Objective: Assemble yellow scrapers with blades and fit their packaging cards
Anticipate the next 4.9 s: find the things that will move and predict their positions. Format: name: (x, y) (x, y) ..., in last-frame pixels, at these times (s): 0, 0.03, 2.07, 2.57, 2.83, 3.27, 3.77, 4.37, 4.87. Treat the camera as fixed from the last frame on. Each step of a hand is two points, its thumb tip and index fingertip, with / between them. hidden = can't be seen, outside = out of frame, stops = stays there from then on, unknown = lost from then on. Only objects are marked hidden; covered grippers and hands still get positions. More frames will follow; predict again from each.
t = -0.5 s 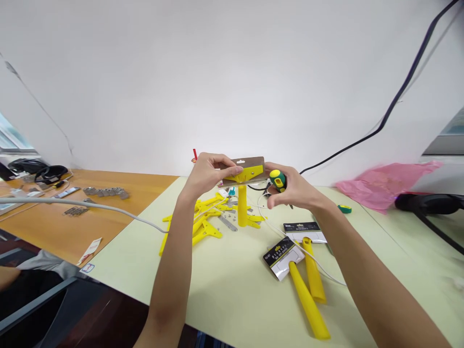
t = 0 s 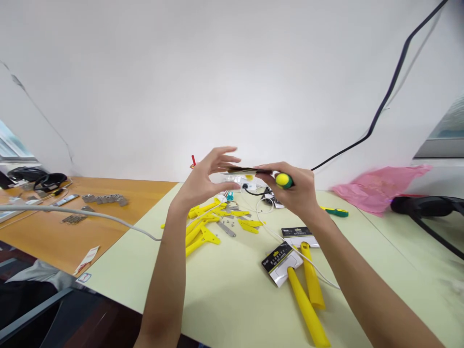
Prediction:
yellow scraper with blade: (249, 176) (250, 170) hidden hidden hidden (272, 302) stops
black and white packaging card: (246, 171) (245, 172) (260, 257) stops
green and yellow screwdriver: (286, 182) (285, 185) hidden hidden (260, 318) (270, 213) (259, 198) (300, 181) (271, 201)
yellow scraper handle: hidden hidden hidden hidden hidden (196, 200) (234, 230) (281, 221) (268, 240)
left hand: (239, 177)/(233, 158) (238, 177)/(232, 159) (222, 242)/(221, 232) (199, 244)/(206, 236) unknown

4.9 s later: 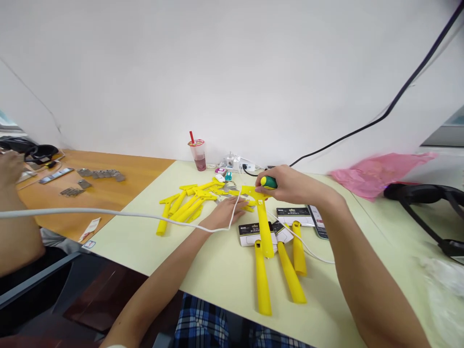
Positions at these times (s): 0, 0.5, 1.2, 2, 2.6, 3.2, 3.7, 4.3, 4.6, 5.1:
green and yellow screwdriver: (270, 182) (267, 182) (259, 220) (271, 227) (270, 227) (269, 226) (271, 225) (261, 192) (252, 191) (291, 170)
yellow scraper handle: (263, 218) (258, 215) (232, 255) (248, 246) (244, 239) (248, 242) (250, 240) (247, 236) (245, 233) (271, 209)
metal scraper blade: hidden hidden hidden (235, 207) (249, 212) (249, 210) (249, 208) (246, 205) (238, 195) (266, 177)
left hand: (246, 212)/(252, 206) (237, 211)/(241, 204) (226, 201)/(229, 204) (239, 201)/(240, 204) (247, 207)/(246, 203) (248, 208)/(245, 207) (245, 204)/(244, 206) (241, 201)/(240, 201) (234, 195)/(236, 198) (250, 209)/(254, 202)
right hand: (258, 189)/(260, 192) (254, 190)/(255, 191) (237, 229)/(246, 228) (247, 218)/(263, 226) (251, 208)/(259, 218) (250, 210)/(258, 219) (254, 205)/(262, 216) (244, 205)/(257, 204) (240, 204)/(250, 202) (272, 182)/(287, 183)

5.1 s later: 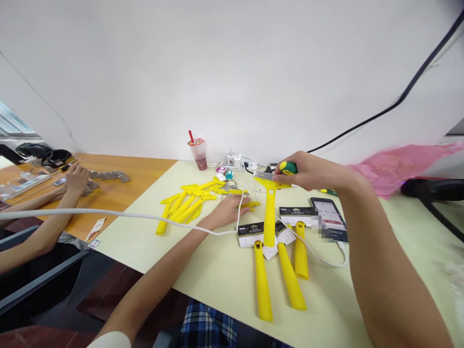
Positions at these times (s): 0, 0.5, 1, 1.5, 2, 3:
green and yellow screwdriver: (290, 168) (282, 175) (263, 181) (258, 183) (256, 185) (255, 187)
yellow scraper handle: (270, 210) (267, 216) (244, 217) (234, 218) (236, 221) (231, 221)
metal scraper blade: (264, 176) (260, 181) (250, 189) (243, 192) hidden hidden
yellow clamp plate: (252, 204) (247, 208) (230, 181) (233, 185) (239, 194) (241, 198)
left hand: (250, 209)/(254, 202) (244, 203)/(249, 202) (228, 182)/(227, 186) (237, 190)/(229, 186) (235, 187)/(231, 182) (239, 189)/(242, 193)
right hand: (271, 181)/(287, 182) (267, 187)/(280, 187) (248, 193)/(257, 193) (241, 194)/(248, 195) (243, 195)/(246, 196) (242, 198)/(248, 196)

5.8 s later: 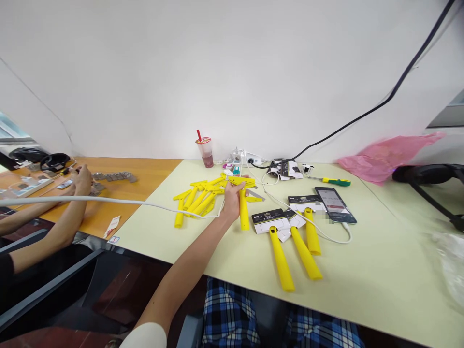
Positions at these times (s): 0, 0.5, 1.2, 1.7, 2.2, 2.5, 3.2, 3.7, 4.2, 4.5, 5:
green and yellow screwdriver: hidden hidden (260, 163) (259, 170) (257, 175) (258, 175) (258, 177) (260, 175) (265, 175) (264, 174) (260, 176)
yellow scraper handle: (244, 205) (245, 205) (247, 210) (250, 212) (252, 216) (250, 217) (254, 216) (256, 213) (256, 209) (260, 210) (245, 211)
yellow clamp plate: (241, 181) (245, 180) (256, 187) (262, 191) (262, 192) (264, 194) (260, 191) (260, 190) (259, 188) (259, 187) (254, 189)
left hand: (248, 182)/(241, 174) (252, 182)/(243, 175) (261, 188)/(255, 181) (266, 187)/(264, 186) (266, 189)/(268, 194) (266, 189)/(266, 198) (265, 188)/(262, 195) (262, 187)/(264, 189) (261, 185)/(262, 187) (264, 187)/(266, 189) (257, 186)/(253, 193)

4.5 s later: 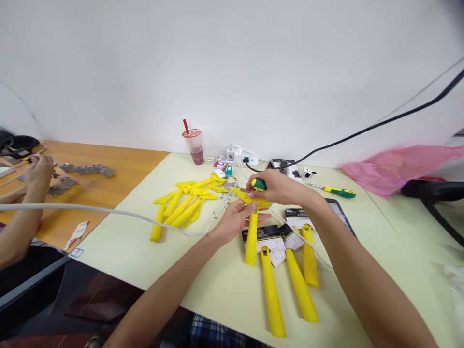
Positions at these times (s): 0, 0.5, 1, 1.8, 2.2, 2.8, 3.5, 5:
green and yellow screwdriver: (260, 185) (255, 188) (253, 186) (254, 188) (254, 188) (257, 189) (273, 165) (240, 194)
yellow scraper handle: (252, 230) (234, 231) (232, 231) (234, 235) (235, 236) (237, 239) (231, 222) (217, 208)
metal scraper blade: hidden hidden (251, 201) (252, 203) (252, 203) (240, 196) (225, 187) (207, 181)
yellow clamp plate: (253, 200) (247, 203) (245, 205) (246, 208) (246, 208) (247, 211) (225, 192) (208, 185)
left hand: (260, 203)/(261, 202) (250, 202)/(245, 207) (247, 204)/(246, 212) (249, 206)/(246, 213) (249, 208)/(245, 214) (249, 211)/(252, 217) (230, 195)/(232, 200) (213, 184)/(212, 187)
right hand: (250, 194)/(248, 192) (247, 196)/(247, 196) (241, 192)/(241, 193) (243, 197)/(244, 196) (241, 196)/(242, 195) (238, 204)/(244, 199) (258, 164)/(264, 163) (233, 196)/(236, 189)

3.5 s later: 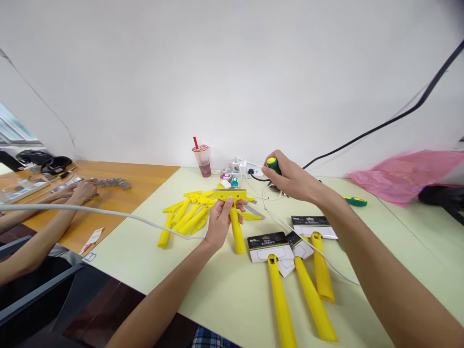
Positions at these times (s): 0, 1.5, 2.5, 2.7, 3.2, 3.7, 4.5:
green and yellow screwdriver: (273, 169) (245, 198) (262, 174) (248, 185) (241, 197) (244, 189) (234, 211)
yellow scraper handle: (236, 224) (223, 214) (223, 216) (217, 212) (212, 209) (208, 208) (211, 211)
metal scraper blade: (230, 190) (214, 188) (218, 190) (215, 189) (208, 186) (201, 183) (205, 184)
yellow clamp plate: (230, 195) (214, 191) (218, 194) (211, 190) (206, 188) stops
left hand: (235, 197)/(237, 204) (220, 190)/(219, 193) (223, 194)/(229, 191) (213, 191)/(218, 187) (207, 190)/(212, 186) (202, 188)/(206, 185) (206, 188)/(212, 184)
right hand: (260, 168)/(266, 168) (237, 199)/(241, 193) (251, 169)/(258, 166) (237, 185)/(241, 180) (232, 192)/(238, 191) (234, 181)/(240, 183) (235, 222)/(235, 217)

